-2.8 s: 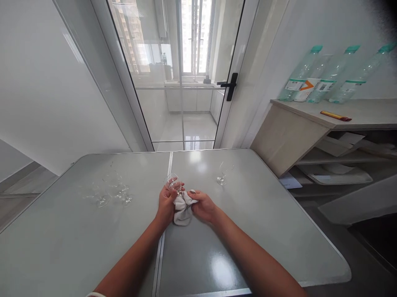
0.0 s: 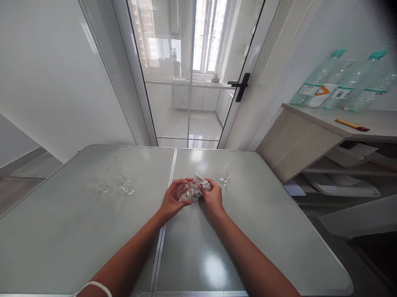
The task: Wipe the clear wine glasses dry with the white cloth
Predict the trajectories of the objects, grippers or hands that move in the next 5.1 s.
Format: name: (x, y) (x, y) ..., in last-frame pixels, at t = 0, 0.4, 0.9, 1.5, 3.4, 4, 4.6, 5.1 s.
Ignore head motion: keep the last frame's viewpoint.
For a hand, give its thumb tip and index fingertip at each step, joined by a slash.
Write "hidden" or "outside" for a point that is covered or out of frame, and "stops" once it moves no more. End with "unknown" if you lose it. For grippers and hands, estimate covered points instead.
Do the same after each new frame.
white cloth: (197, 185) (202, 185) (203, 184) (202, 184) (235, 200) (222, 199) (223, 199) (195, 207)
clear wine glass: (187, 191) (186, 189) (186, 188) (185, 188) (220, 174) stops
clear wine glass: (127, 186) (127, 186) (127, 186) (127, 186) (127, 186) (127, 186) (124, 181) (184, 184)
left hand: (191, 202)/(185, 183) (189, 199)/(183, 182) (188, 200)/(182, 182) (188, 199)/(182, 181) (170, 177)/(171, 179) (152, 172)/(150, 171) (132, 180)/(131, 180) (186, 192)/(186, 188)

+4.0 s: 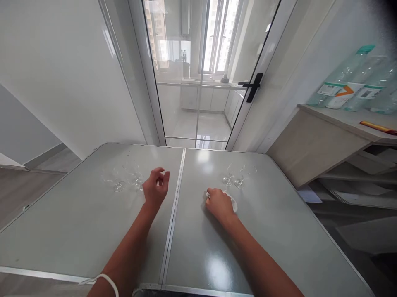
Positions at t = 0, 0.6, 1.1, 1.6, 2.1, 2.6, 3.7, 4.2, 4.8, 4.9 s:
white cloth: (230, 200) (231, 201) (203, 207) (199, 207) (219, 178) (207, 188) (205, 193) stops
clear wine glass: (136, 181) (137, 178) (193, 183) (191, 184) (199, 184) (204, 190) (201, 194) stops
left hand: (163, 170)/(161, 169) (144, 177)/(143, 177) (195, 191)/(196, 188) (187, 184)/(189, 174) (191, 187)/(192, 176) (197, 195)/(203, 186) (198, 194)/(200, 190) (198, 197)/(202, 191) (196, 197)/(202, 191) (197, 196)/(199, 187)
right hand: (212, 199)/(209, 199) (212, 199)/(209, 199) (198, 190)/(193, 192) (194, 196)/(191, 187) (219, 180)/(214, 172) (212, 184)/(207, 172) (211, 184)/(203, 178) (209, 180)/(202, 181) stops

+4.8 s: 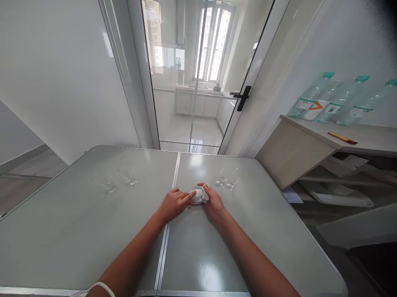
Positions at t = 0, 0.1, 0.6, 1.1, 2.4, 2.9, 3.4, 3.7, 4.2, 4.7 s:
white cloth: (199, 196) (199, 194) (194, 202) (200, 195) (202, 197) (199, 185) (203, 182) (204, 191) (193, 197) (189, 207)
clear wine glass: (196, 196) (195, 195) (183, 206) (197, 196) (194, 202) (196, 193) (196, 194) (197, 194) (194, 184) (187, 191)
left hand: (192, 200)/(197, 194) (192, 199)/(194, 190) (182, 205)/(191, 201) (192, 201)/(196, 193) (198, 202)/(188, 198) (193, 194)/(190, 197) (198, 201)/(187, 206) (197, 201)/(185, 207) (191, 188)/(193, 194) (187, 188)/(187, 178)
right hand: (205, 183)/(199, 184) (205, 184)/(200, 184) (194, 212)/(185, 206) (206, 183)/(201, 185) (207, 187)/(199, 181) (212, 181)/(199, 183) (197, 201)/(190, 193) (210, 182)/(200, 186) (192, 193)/(188, 185) (192, 194)/(188, 204)

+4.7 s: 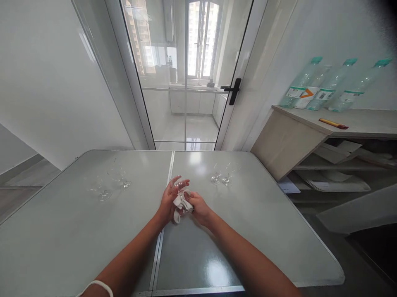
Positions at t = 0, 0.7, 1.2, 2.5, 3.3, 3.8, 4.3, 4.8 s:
white cloth: (182, 205) (182, 204) (182, 198) (181, 199) (183, 197) (187, 200) (187, 200) (192, 218)
clear wine glass: (179, 190) (176, 192) (179, 194) (175, 191) (168, 186) (181, 198) (179, 198) (172, 190)
left hand: (178, 186)/(179, 177) (172, 185)/(179, 177) (177, 184)/(185, 180) (169, 183)/(176, 178) (161, 187)/(164, 175) (182, 206)/(184, 188) (182, 205)/(183, 187) (176, 189)/(168, 177)
right hand: (183, 193)/(180, 202) (180, 201)/(182, 205) (183, 198)/(178, 182) (182, 203)/(183, 203) (188, 187)/(184, 192) (186, 198)/(187, 196) (186, 200)/(186, 197) (192, 210)/(177, 198)

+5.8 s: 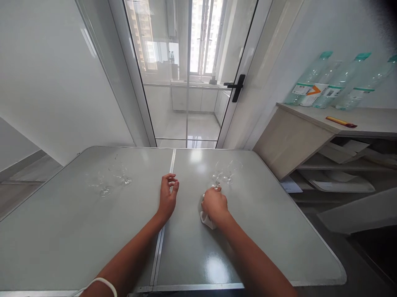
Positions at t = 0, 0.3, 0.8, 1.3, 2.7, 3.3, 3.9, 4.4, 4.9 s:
white cloth: (206, 218) (216, 218) (216, 226) (201, 224) (190, 187) (189, 189) (191, 192) (193, 193) (194, 191)
clear wine glass: (218, 181) (230, 181) (232, 185) stops
clear wine glass: (124, 175) (124, 175) (124, 175) (124, 175) (187, 188) (185, 191) (180, 200) (185, 199) (189, 191)
left hand: (178, 182)/(176, 177) (177, 182)/(177, 179) (167, 178)/(167, 175) (126, 174)/(113, 166) (183, 192)/(191, 182) (186, 194)/(189, 183) (185, 191)/(189, 196) (189, 189)/(193, 197) (193, 196)/(192, 186)
right hand: (209, 202)/(211, 191) (215, 202)/(220, 192) (218, 201)/(217, 200) (202, 201)/(201, 200) (189, 191)/(191, 170) (192, 193)/(189, 177) (192, 195)/(184, 184) (198, 186)/(189, 177) (200, 179)/(192, 175)

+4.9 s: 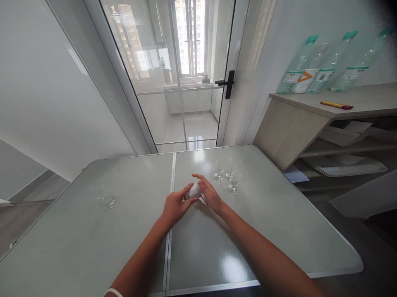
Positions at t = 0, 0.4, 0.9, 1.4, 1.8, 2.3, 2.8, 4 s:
white cloth: (196, 192) (197, 193) (197, 196) (197, 191) (201, 187) (200, 192) (198, 189) (210, 167)
clear wine glass: (192, 193) (191, 193) (188, 202) (193, 192) (192, 188) (192, 198) (193, 190) (188, 183)
left hand: (196, 198)/(194, 187) (194, 197)/(193, 189) (189, 189)/(191, 206) (194, 194)/(194, 195) (193, 195)/(192, 188) (190, 189)/(195, 203) (196, 194)/(195, 194) (187, 192)/(186, 183)
right hand: (200, 180)/(192, 177) (201, 180)/(192, 178) (202, 183)/(191, 182) (202, 179)/(195, 176) (205, 176)/(200, 172) (204, 182)/(197, 182) (201, 178)/(193, 177) (209, 176)/(212, 161)

